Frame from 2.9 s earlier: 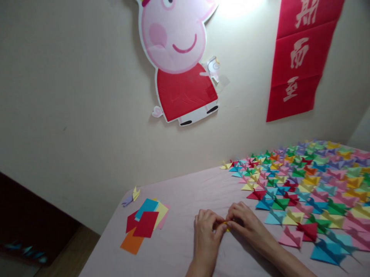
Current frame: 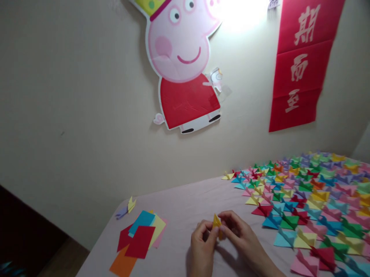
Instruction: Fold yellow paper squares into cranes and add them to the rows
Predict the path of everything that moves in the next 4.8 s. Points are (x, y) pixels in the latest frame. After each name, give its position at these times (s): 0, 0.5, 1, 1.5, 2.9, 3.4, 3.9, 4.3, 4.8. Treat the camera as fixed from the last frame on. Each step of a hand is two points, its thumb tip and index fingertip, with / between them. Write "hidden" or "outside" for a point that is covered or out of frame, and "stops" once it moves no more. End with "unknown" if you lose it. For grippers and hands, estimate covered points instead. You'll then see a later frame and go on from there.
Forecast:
left hand: (218, 225)/(220, 231) (219, 226)/(219, 232) (219, 226)/(218, 232) (218, 227)/(218, 229) (219, 229)/(219, 235) (218, 227)/(218, 234) (217, 227)/(218, 232) (219, 228)/(220, 237) (224, 234)/(226, 243)
right hand: (219, 225)/(218, 224) (219, 225)/(220, 230) (221, 223)/(222, 234) (221, 227)/(223, 234) (221, 226)/(223, 232) (220, 226)/(222, 233) (218, 226)/(222, 236) (218, 227)/(219, 230) (221, 223)/(223, 231)

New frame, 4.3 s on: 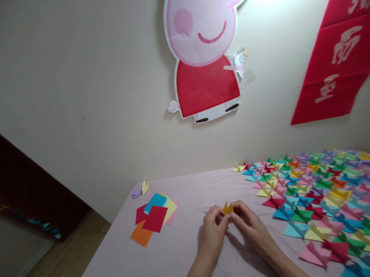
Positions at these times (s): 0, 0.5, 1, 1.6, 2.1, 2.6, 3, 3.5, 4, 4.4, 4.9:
left hand: (230, 214)/(230, 221) (234, 219)/(235, 227) (225, 214)/(227, 216) (226, 212)/(226, 215) (226, 212)/(226, 215) (227, 211)/(227, 214) (229, 215)/(230, 221) (229, 214)/(229, 219) (226, 211)/(226, 218) (230, 214)/(229, 219) (231, 215)/(229, 223)
right hand: (230, 212)/(230, 215) (233, 209)/(235, 217) (230, 212)/(232, 220) (229, 215)/(232, 223) (229, 213)/(232, 221) (230, 212)/(235, 221) (231, 210)/(235, 219) (232, 209)/(234, 219) (232, 210)/(232, 216) (233, 210)/(233, 214) (232, 214)/(233, 218)

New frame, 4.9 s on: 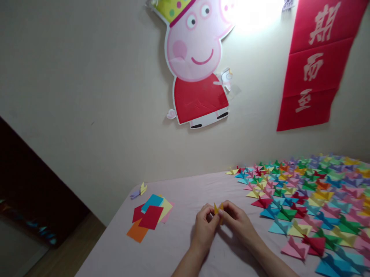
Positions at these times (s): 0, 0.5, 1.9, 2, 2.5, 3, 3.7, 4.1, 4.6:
yellow paper crane: (219, 210) (223, 208) (224, 210) (224, 211) (227, 214) (225, 210) stops
left hand: (220, 212)/(219, 219) (222, 214)/(224, 221) (226, 213)/(226, 219) (225, 213)/(225, 220) (227, 215)/(226, 224) (219, 211)/(219, 210) stops
right hand: (219, 209)/(221, 214) (225, 206)/(229, 210) (224, 207)/(229, 216) (226, 204)/(224, 210) (224, 208)/(226, 211) (222, 207)/(226, 212) (221, 208)/(223, 212) (221, 208)/(223, 215) (221, 210)/(220, 213)

